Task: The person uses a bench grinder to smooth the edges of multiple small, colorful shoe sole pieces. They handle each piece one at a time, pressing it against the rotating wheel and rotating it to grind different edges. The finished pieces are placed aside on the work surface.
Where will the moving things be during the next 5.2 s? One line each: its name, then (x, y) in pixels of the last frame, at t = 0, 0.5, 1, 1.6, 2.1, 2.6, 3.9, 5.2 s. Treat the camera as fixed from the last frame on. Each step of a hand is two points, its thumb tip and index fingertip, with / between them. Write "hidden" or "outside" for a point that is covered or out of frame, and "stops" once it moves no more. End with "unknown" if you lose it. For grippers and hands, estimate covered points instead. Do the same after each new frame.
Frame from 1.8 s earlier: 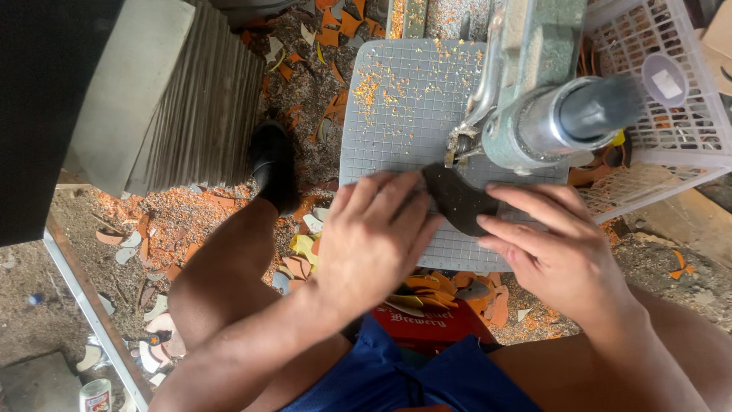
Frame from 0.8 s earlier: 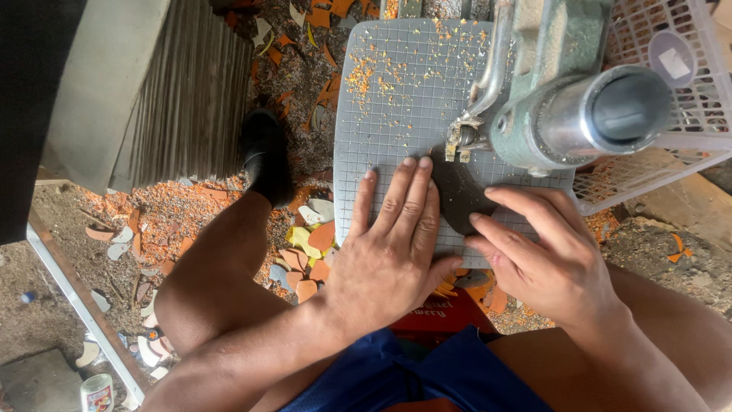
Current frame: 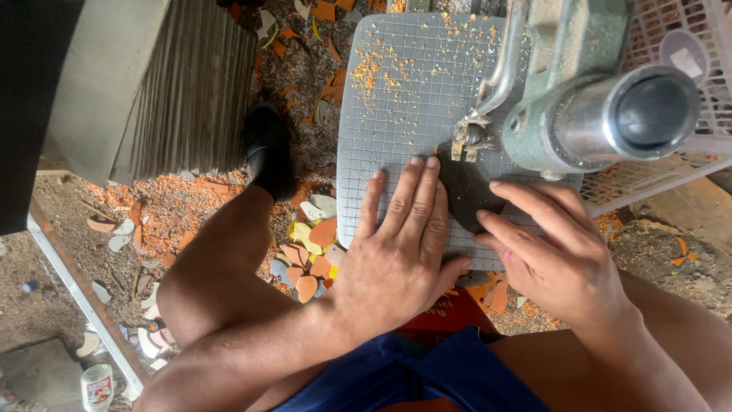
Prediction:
dark brown sole piece: (469, 189) (466, 184) (460, 175) (456, 167) (456, 164) (453, 155) (453, 129) (456, 105)
left hand: (466, 265)/(438, 187) (464, 258)/(437, 175) (455, 244)/(432, 161) (441, 226)/(430, 145) (465, 211)/(434, 177) (455, 202)/(432, 162) (440, 176)/(433, 129) (434, 149)/(440, 115)
right hand: (500, 237)/(484, 213) (496, 235)/(480, 210) (481, 226)/(470, 200) (468, 213)/(466, 191) (491, 205)/(502, 125) (479, 199)/(496, 121) (473, 182)/(500, 106) (486, 158)/(491, 124)

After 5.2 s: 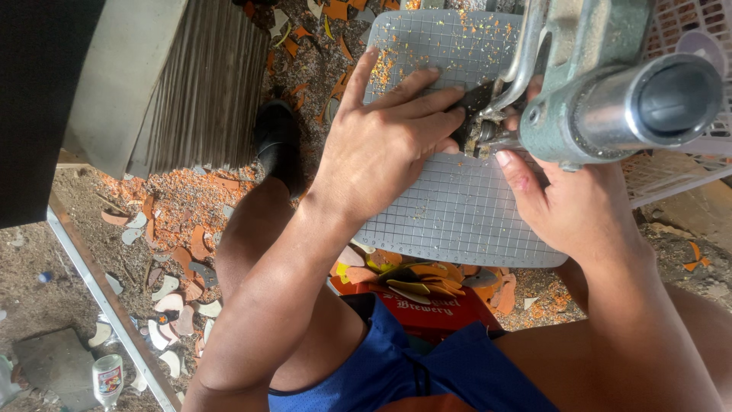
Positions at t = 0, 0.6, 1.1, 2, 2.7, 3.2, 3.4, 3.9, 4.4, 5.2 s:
dark brown sole piece: (475, 106) (480, 96) (496, 55) hidden hidden hidden hidden hidden hidden hidden
orange curved sole piece: hidden hidden hidden hidden (386, 306) (473, 194) (473, 190) (475, 185) (475, 183) (475, 173)
left hand: (452, 149)/(459, 116) (454, 138)/(459, 108) (439, 68)/(481, 34) (354, 80)/(356, 67) (350, 92)/(342, 73) (453, 225)/(443, 191) (460, 218)/(443, 187) (457, 208)/(445, 178) (458, 204)/(447, 173) (454, 187)/(443, 160)
right hand: (503, 159)/(509, 125) (506, 148)/(511, 120) (538, 92)/(570, 59) (409, 252)/(416, 237) (419, 325)/(413, 309) (498, 244)/(503, 201) (502, 238)/(499, 209) (509, 234)/(499, 207) (517, 230)/(501, 211) (511, 217)/(505, 198)

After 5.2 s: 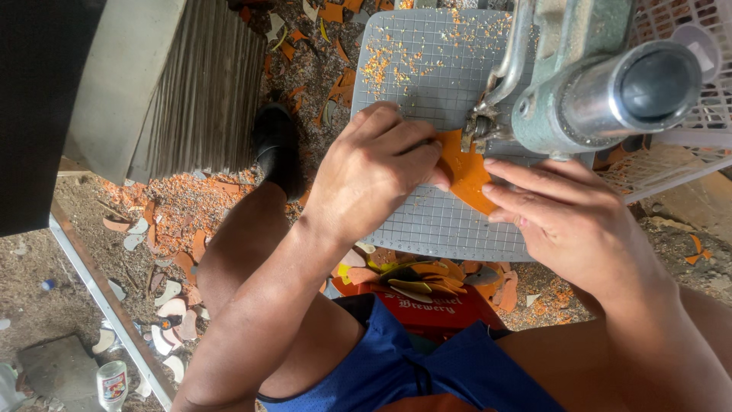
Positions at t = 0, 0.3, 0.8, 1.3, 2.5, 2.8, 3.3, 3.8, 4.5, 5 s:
orange curved sole piece: (464, 171) (464, 168) (461, 162) (460, 151) (450, 132) (454, 126) (459, 115) (465, 102) (473, 91) (476, 83)
left hand: (443, 185)/(431, 158) (439, 179)/(429, 152) (438, 168)/(429, 136) (440, 149)/(430, 114) (465, 195)/(437, 163) (471, 191)/(443, 159) (469, 180)/(448, 151) (459, 176)/(447, 144) (457, 159)/(450, 123) (455, 155)/(449, 117)
right hand: (502, 214)/(496, 194) (494, 209)/(521, 152) (482, 209)/(525, 127) (470, 206)/(516, 136) (482, 197)/(510, 116) (483, 186)/(507, 114) (483, 174)/(506, 113) (485, 171)/(502, 141) (491, 166)/(501, 136) (489, 157)/(500, 128)

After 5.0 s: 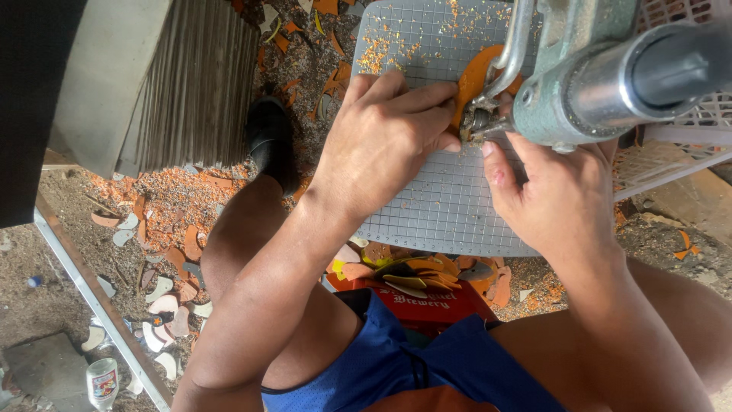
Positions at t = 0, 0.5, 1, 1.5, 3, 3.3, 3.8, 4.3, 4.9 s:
orange curved sole piece: (476, 77) (506, 48) (523, 92) stops
orange curved sole piece: hidden hidden hidden hidden (492, 183) (473, 186) (474, 184) stops
left hand: (454, 148)/(449, 110) (450, 52)/(460, 42) (389, 79)/(388, 69) (358, 95)/(357, 87) (439, 219)/(427, 210) (477, 260)/(450, 193) (487, 272)/(452, 195) (485, 276)/(459, 190) (493, 272)/(460, 189)
right hand: (488, 150)/(499, 121) (537, 98)/(577, 20) (527, 211)/(526, 184) (419, 263)/(421, 252) (544, 213)/(521, 191) (518, 228)/(503, 211) (513, 219)/(500, 201) (520, 212)/(503, 195) (523, 205)/(504, 195)

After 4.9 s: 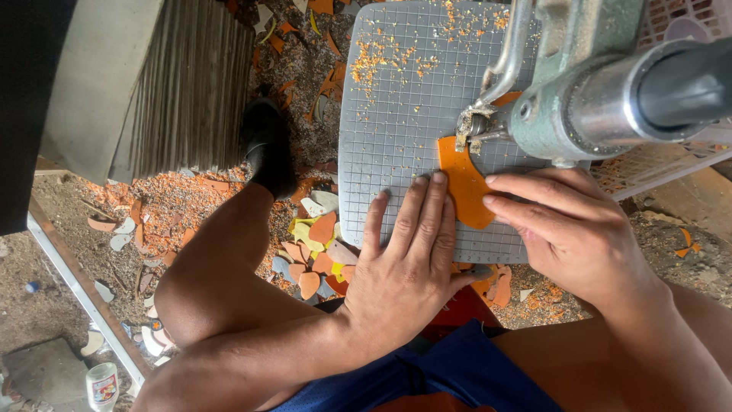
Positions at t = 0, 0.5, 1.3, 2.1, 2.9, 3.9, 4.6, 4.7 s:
orange curved sole piece: (464, 183) (467, 181) (466, 181) (471, 179) (468, 173) (451, 151) (446, 139) (444, 139)
left hand: (482, 278)/(446, 195) (470, 279)/(448, 193) (464, 276)/(447, 192) (468, 280)/(451, 188) (454, 282)/(444, 173) (453, 225)/(434, 135) (441, 219)/(426, 124) (429, 208)/(418, 118)
right hand: (512, 210)/(492, 201) (511, 214)/(495, 197) (512, 219)/(497, 203) (516, 212)/(497, 196) (490, 201)/(509, 171) (459, 195)/(525, 134) (441, 181)/(517, 125) (437, 183)/(518, 118)

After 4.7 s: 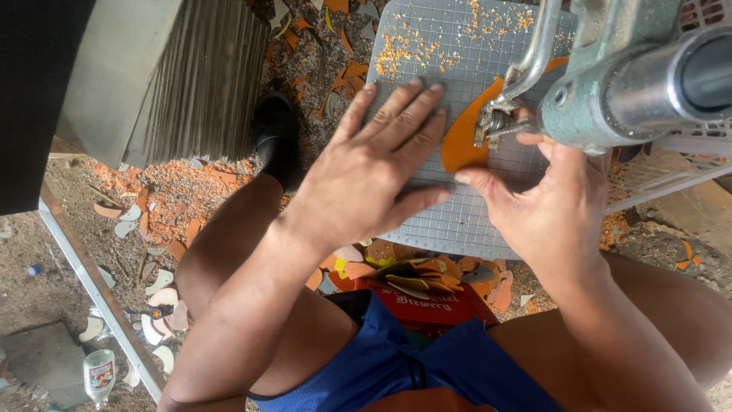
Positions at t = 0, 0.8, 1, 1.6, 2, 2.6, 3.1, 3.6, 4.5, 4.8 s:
orange curved sole piece: (464, 134) (471, 133) (468, 134) (472, 124) (474, 117) (480, 110) (482, 100) (486, 93) (565, 25) hidden
left hand: (447, 200)/(441, 112) (476, 245)/(450, 168) (485, 264)/(446, 177) (490, 250)/(450, 164) (489, 239)/(449, 154) (491, 230)/(452, 145) (487, 224)/(451, 141) (486, 213)/(452, 132) (447, 181)/(420, 50) (434, 177)/(409, 73)
right hand: (454, 177)/(539, 116) (500, 178)/(533, 98) (492, 181)/(536, 94) (493, 171)/(532, 117) (491, 164)/(531, 114) (498, 160)/(523, 113) (497, 164)/(524, 105) (489, 161)/(521, 87) (504, 164)/(515, 138) (480, 215)/(484, 199)

